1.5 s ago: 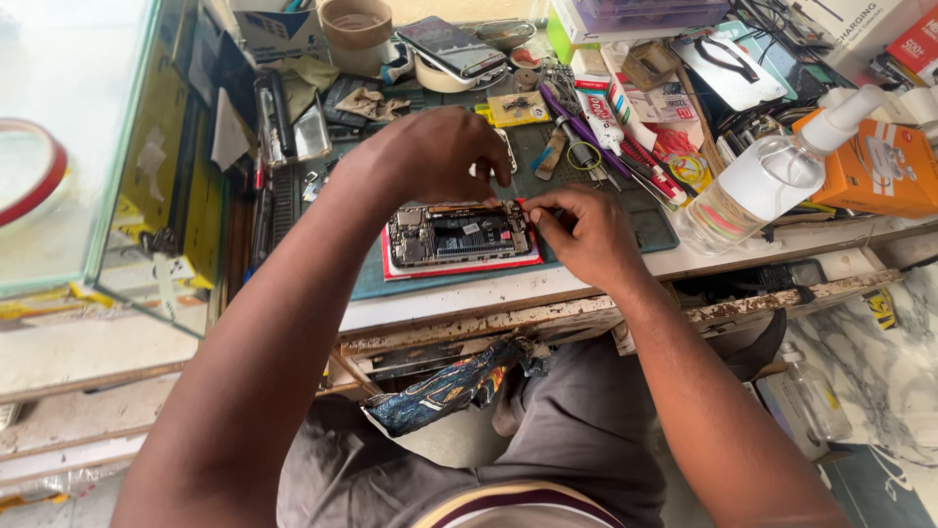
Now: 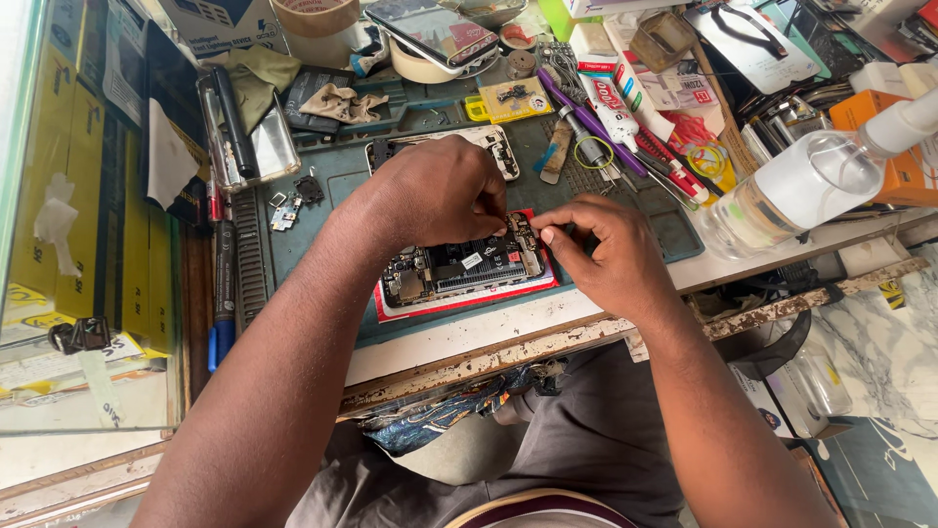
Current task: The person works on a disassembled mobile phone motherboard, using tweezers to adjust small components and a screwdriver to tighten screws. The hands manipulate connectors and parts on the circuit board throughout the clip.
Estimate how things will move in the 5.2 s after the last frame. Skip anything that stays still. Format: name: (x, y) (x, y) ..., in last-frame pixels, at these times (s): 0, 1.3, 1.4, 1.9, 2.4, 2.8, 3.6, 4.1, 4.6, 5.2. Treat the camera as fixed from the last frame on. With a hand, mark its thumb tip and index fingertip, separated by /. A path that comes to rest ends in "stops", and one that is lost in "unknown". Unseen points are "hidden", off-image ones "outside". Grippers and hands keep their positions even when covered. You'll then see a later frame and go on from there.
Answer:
left hand: (490, 229)/(490, 217) (490, 213)/(485, 201) (490, 213)/(485, 203) (493, 213)/(492, 201) (496, 218)/(492, 204) (500, 230)/(494, 216) (494, 234)/(487, 219) (490, 226)/(483, 210) (490, 218)/(490, 207) (436, 230)/(441, 217)
right hand: (545, 234)/(537, 223) (543, 233)/(534, 222) (542, 234)/(536, 224) (536, 240)/(534, 225) (536, 226)/(535, 221) (538, 220)/(535, 216) (542, 221)/(540, 219) (538, 246)/(543, 241) stops

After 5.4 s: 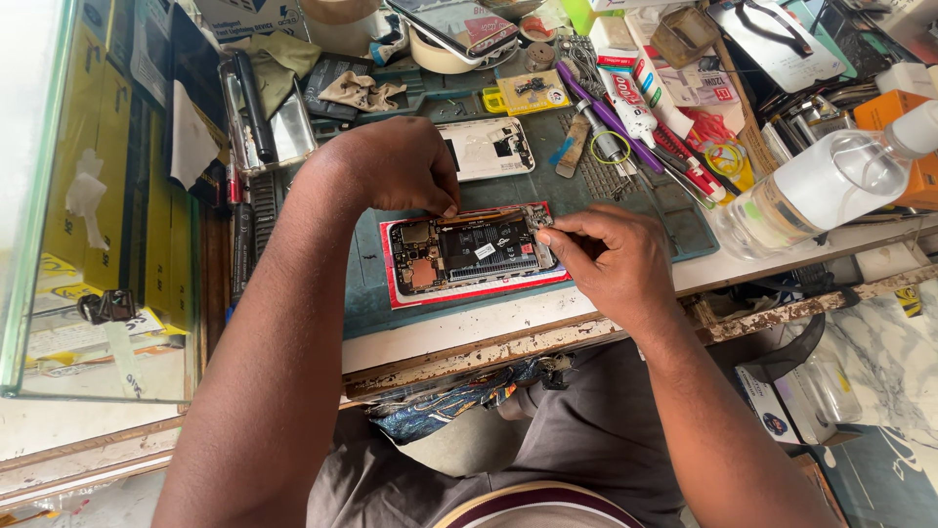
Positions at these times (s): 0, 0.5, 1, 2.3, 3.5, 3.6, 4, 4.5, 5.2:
left hand: (451, 215)/(454, 203) (454, 207)/(457, 197) (447, 217)/(458, 216) (437, 224)/(447, 219) (468, 219)/(465, 219) (474, 221)/(471, 220) (498, 217)/(490, 214) (503, 212)/(491, 215) (509, 216)/(489, 214)

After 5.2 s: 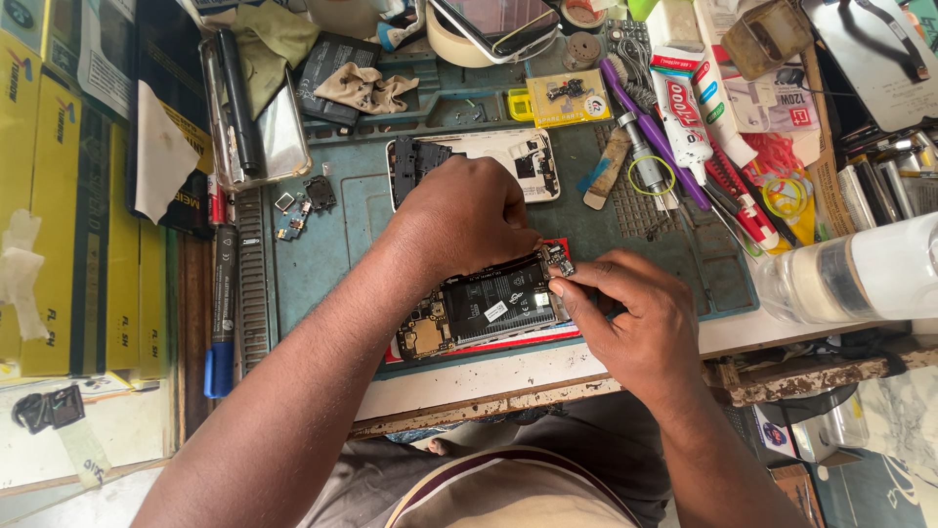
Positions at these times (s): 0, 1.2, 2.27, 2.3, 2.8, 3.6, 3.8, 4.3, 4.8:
left hand: (526, 242)/(502, 235) (528, 248)/(508, 236) (522, 249)/(511, 234) (522, 249)/(510, 235) (523, 248)/(515, 231) (515, 243)/(524, 230) stops
right hand: (556, 288)/(563, 270) (567, 288)/(568, 261) (558, 289)/(560, 272) (558, 288)/(561, 273) (574, 284)/(566, 264) (530, 290)/(552, 250) (561, 274)/(559, 249) (552, 269)/(529, 244) (558, 274)/(534, 244)

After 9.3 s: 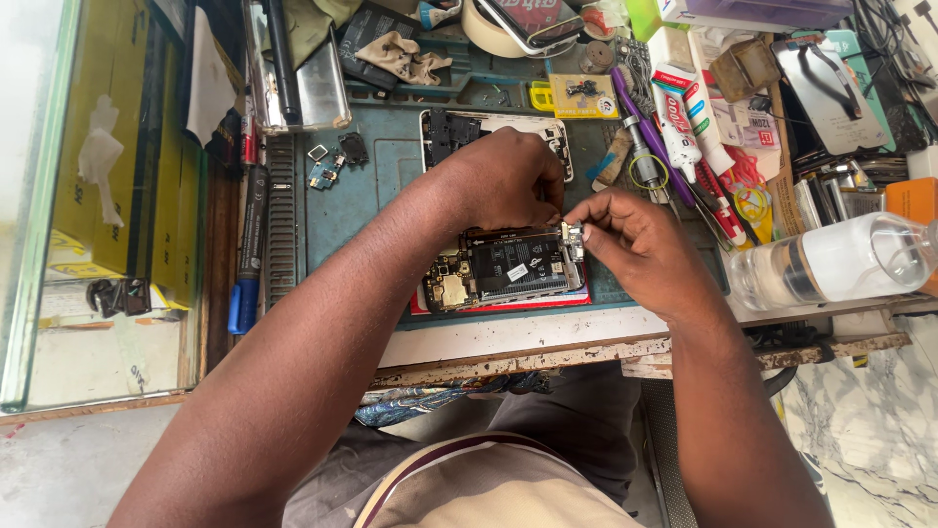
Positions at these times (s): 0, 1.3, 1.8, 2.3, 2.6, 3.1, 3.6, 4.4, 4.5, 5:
metal tweezers: (706, 214) (706, 214) (706, 214) (706, 214) (706, 214) (706, 214) (706, 214) (703, 207) (700, 207) (735, 221)
right hand: (579, 235)/(569, 221) (574, 224)/(569, 202) (574, 228)/(568, 205) (575, 232)/(570, 210) (577, 228)/(570, 207) (578, 231)/(573, 206) (586, 258)/(590, 246) (704, 223)/(711, 202) (694, 228)/(709, 203) (724, 246)/(745, 187)

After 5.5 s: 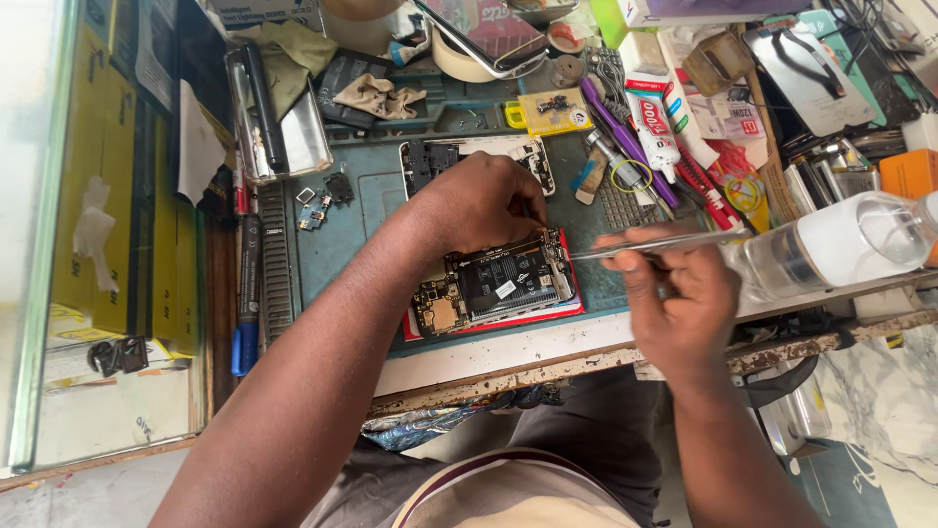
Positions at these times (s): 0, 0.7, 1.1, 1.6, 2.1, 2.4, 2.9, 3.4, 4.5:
metal tweezers: (658, 245) (620, 262) (637, 238) (633, 237) (633, 237) (632, 238) (628, 245) (625, 245) (592, 232)
right hand: (622, 254)/(636, 233) (587, 262)/(595, 255) (602, 250)/(611, 230) (601, 251)/(608, 231) (602, 251)/(607, 231) (601, 253)/(607, 233) (594, 258)/(601, 239) (593, 258)/(601, 240) (559, 244)/(573, 247)

